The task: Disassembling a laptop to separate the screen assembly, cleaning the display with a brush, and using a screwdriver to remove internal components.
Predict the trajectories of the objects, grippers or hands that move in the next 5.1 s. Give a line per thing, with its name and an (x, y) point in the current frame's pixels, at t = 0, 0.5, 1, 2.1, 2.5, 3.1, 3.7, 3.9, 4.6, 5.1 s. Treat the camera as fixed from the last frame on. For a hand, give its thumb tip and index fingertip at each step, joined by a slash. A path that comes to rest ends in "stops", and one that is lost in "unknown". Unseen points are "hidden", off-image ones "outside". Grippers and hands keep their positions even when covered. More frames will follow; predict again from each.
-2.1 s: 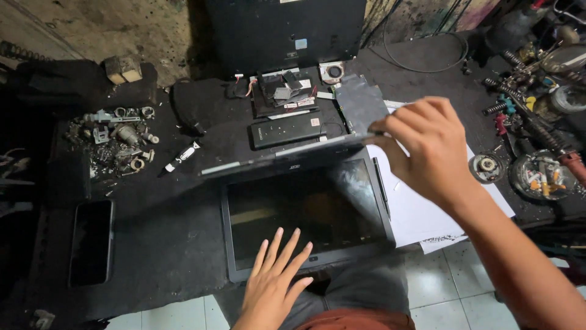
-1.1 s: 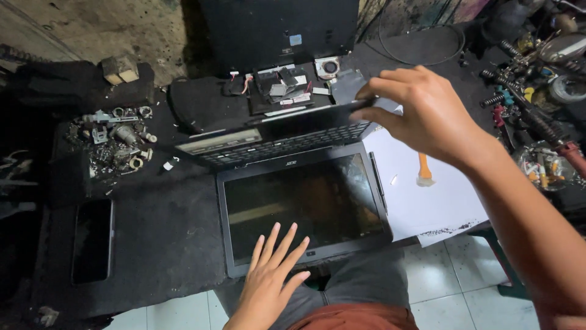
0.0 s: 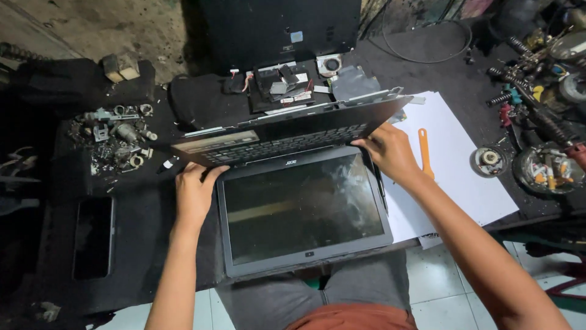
small orange-handled brush: (425, 156) (425, 156) (425, 156) (425, 156) (421, 155) (416, 153) (226, 193) (298, 171) (225, 218) (210, 259)
left hand: (228, 163)/(218, 168) (226, 166)/(215, 176) (227, 167)/(216, 172) (228, 161)/(217, 169) (228, 161)/(217, 169) (224, 195)/(198, 178) (305, 259)/(295, 227) (301, 257)/(291, 221) (248, 303)/(245, 293) (255, 288)/(239, 284)
right hand: (356, 140)/(361, 141) (352, 140)/(363, 142) (358, 141)/(366, 142) (355, 133)/(366, 140) (361, 138)/(371, 123) (415, 156)/(420, 170) (245, 188)/(236, 191) (313, 169)/(305, 170) (249, 221)/(253, 224) (246, 262)/(231, 272)

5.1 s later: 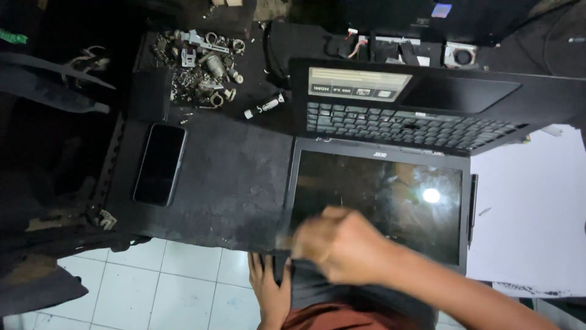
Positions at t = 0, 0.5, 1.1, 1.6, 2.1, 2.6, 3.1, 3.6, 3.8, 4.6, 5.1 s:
small orange-handled brush: (307, 246) (389, 181) (424, 254) (469, 207) (436, 278) (371, 283) (349, 250) (359, 165) (319, 246) (343, 278) (417, 196)
right hand: (318, 250)/(302, 255) (400, 183)/(390, 186) (431, 262)/(423, 261) (464, 221)/(462, 216) (430, 274)/(428, 268) (384, 279)/(374, 276) (362, 255)/(341, 248) (351, 177)/(351, 177) (310, 238)/(318, 240) (363, 274)/(346, 276) (405, 212)/(409, 211)

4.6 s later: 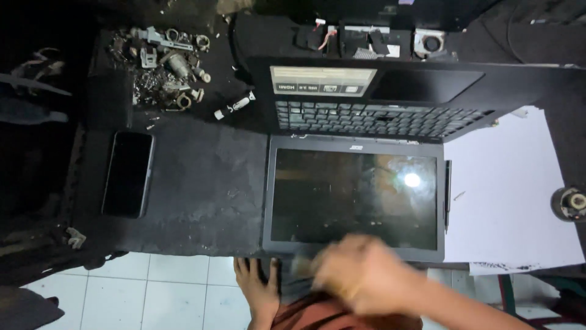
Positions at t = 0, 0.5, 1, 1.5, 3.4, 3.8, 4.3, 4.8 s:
small orange-handled brush: (325, 277) (396, 189) (459, 212) (503, 208) stops
long silver hinge cover strip: hidden hidden hidden hidden (476, 190) (389, 204) (363, 165) (354, 139)
right hand: (345, 270)/(329, 274) (385, 205)/(388, 204) (441, 216)/(458, 216) (526, 152)/(531, 126) (569, 224)/(563, 219) (467, 212)/(444, 217) (422, 184)/(424, 173) (414, 148)/(419, 148)

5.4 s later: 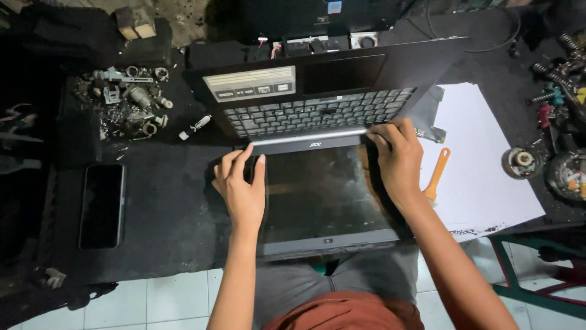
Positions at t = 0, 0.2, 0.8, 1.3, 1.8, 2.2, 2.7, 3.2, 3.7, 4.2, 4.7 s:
left hand: (262, 159)/(254, 147) (261, 158)/(254, 148) (265, 160)/(255, 145) (264, 160)/(254, 148) (264, 159)/(255, 147) (269, 160)/(265, 147) (269, 161)/(266, 149) (267, 160)/(256, 151) (258, 159)/(228, 145) (257, 150)/(238, 133) (254, 148)/(239, 138)
right hand: (369, 131)/(371, 133) (372, 132)/(373, 136) (368, 134)/(375, 134) (371, 133)/(382, 134) (378, 136)/(383, 137) (376, 137)/(372, 135) (378, 131)/(381, 137) (375, 136)/(386, 132) (387, 138)/(402, 133) (374, 134)/(379, 132) (377, 135)/(381, 138)

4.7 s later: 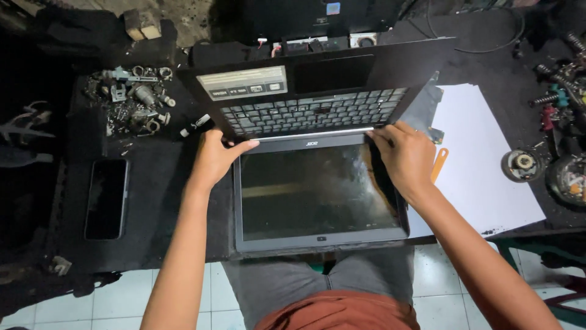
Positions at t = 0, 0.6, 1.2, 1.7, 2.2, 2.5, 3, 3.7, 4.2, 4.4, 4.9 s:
left hand: (252, 146)/(238, 136) (255, 146)/(241, 133) (253, 146)/(239, 135) (251, 145)/(238, 139) (252, 145)/(235, 148) (254, 146)/(237, 142) (268, 136)/(252, 130) (258, 139)/(232, 133) (265, 135)/(248, 129) (264, 137)/(248, 129) (260, 136)/(240, 134)
right hand: (374, 135)/(378, 137) (380, 134)/(418, 103) (373, 131)/(383, 106) (372, 132)/(379, 105) (372, 130)/(378, 111) (370, 130)/(370, 114) (370, 132)/(368, 106) (371, 129)/(369, 105) (373, 135)/(371, 99) (374, 134)/(372, 103) (383, 119)/(411, 103)

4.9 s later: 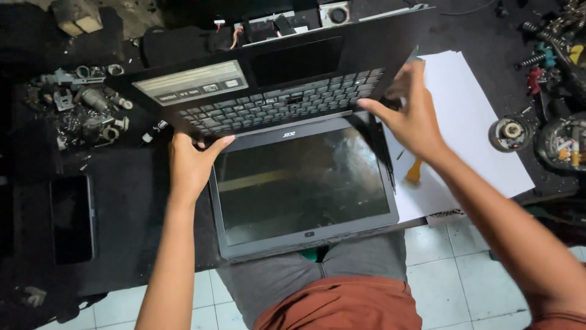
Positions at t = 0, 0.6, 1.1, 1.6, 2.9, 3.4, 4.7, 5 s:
long silver hinge cover strip: (289, 125) (288, 125) (288, 126) (288, 126) (291, 132) (294, 132) (308, 180) (307, 179)
left hand: (230, 133)/(208, 133) (228, 138)/(204, 136) (229, 151)/(187, 138) (247, 154)/(222, 146) (248, 155)/(239, 143) (261, 149)/(256, 144) (274, 195)/(270, 195) (274, 195)/(269, 195)
right hand: (362, 102)/(390, 81) (357, 126)/(352, 115) (358, 127)/(354, 118) (356, 125)/(355, 116) (352, 124)/(357, 118) (353, 124)/(356, 120) (384, 160)/(396, 161) (378, 154)/(395, 156)

